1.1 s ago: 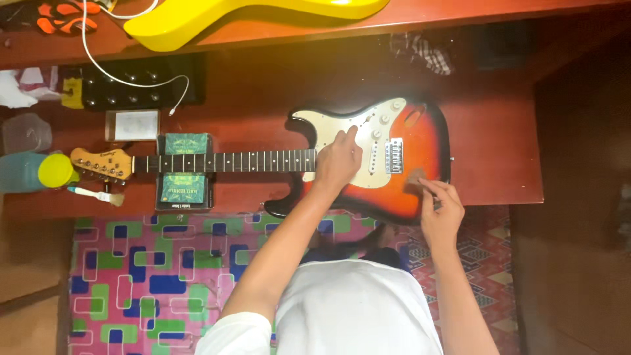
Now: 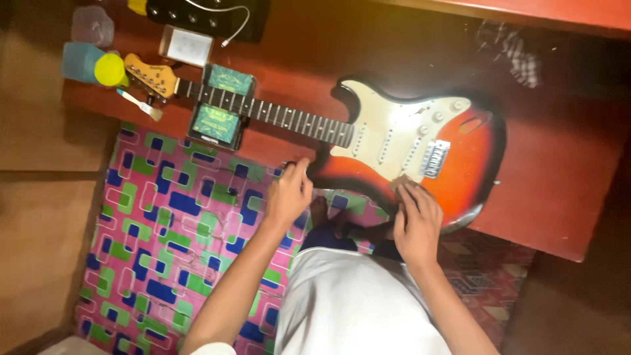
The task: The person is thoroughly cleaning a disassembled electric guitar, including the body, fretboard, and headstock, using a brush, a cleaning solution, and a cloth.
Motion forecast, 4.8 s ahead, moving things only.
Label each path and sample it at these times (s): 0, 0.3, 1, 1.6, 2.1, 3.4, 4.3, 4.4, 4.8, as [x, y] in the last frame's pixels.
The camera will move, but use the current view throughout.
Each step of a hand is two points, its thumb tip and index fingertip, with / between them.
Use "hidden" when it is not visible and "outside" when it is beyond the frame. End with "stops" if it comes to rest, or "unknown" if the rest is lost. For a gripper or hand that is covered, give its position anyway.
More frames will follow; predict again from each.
brown cleaning cloth: [401, 185] [428, 194] [385, 191] [343, 171] [337, 161] [398, 193] [465, 132] [466, 143] [475, 150]
left hand: [304, 178]/[309, 160] [337, 191]/[346, 173] [266, 136]/[264, 126] [265, 129]/[251, 105] [319, 157]/[327, 152] [371, 215]/[391, 198] [454, 189]/[458, 153] [440, 197]/[446, 158] [419, 202]/[425, 168]
right hand: [402, 208]/[400, 187] [428, 211]/[430, 193] [385, 191]/[384, 185] [356, 171]/[360, 169] [353, 172]/[361, 156] [398, 218]/[409, 193] [454, 153]/[452, 120] [466, 149]/[468, 121] [480, 167]/[499, 136]

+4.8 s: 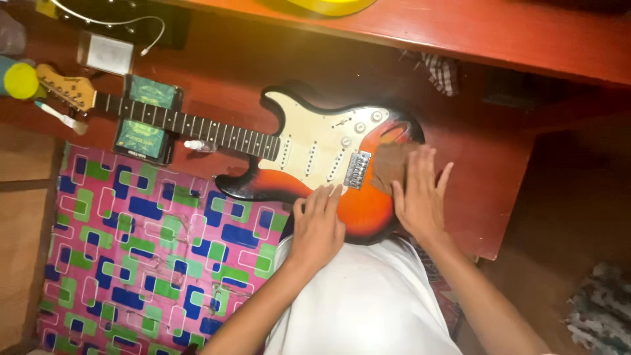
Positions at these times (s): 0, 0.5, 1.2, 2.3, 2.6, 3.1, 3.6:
brown cleaning cloth: [391, 166] [388, 149] [370, 203] [378, 194] [389, 193] [390, 190] hidden
small clear spray bottle: [199, 146] [199, 146] [199, 146] hidden hidden hidden [398, 170]
left hand: [335, 221]/[340, 187] [350, 201]/[354, 169] [214, 195]/[205, 183] [355, 156]/[369, 133] [396, 150]/[407, 127] [407, 146]/[415, 127] [410, 167]/[410, 125]
right hand: [395, 182]/[412, 152] [394, 145]/[398, 130] [355, 229]/[354, 211] [343, 218]/[357, 194] [350, 218]/[359, 195] [358, 220]/[364, 194] [377, 199]/[405, 169]

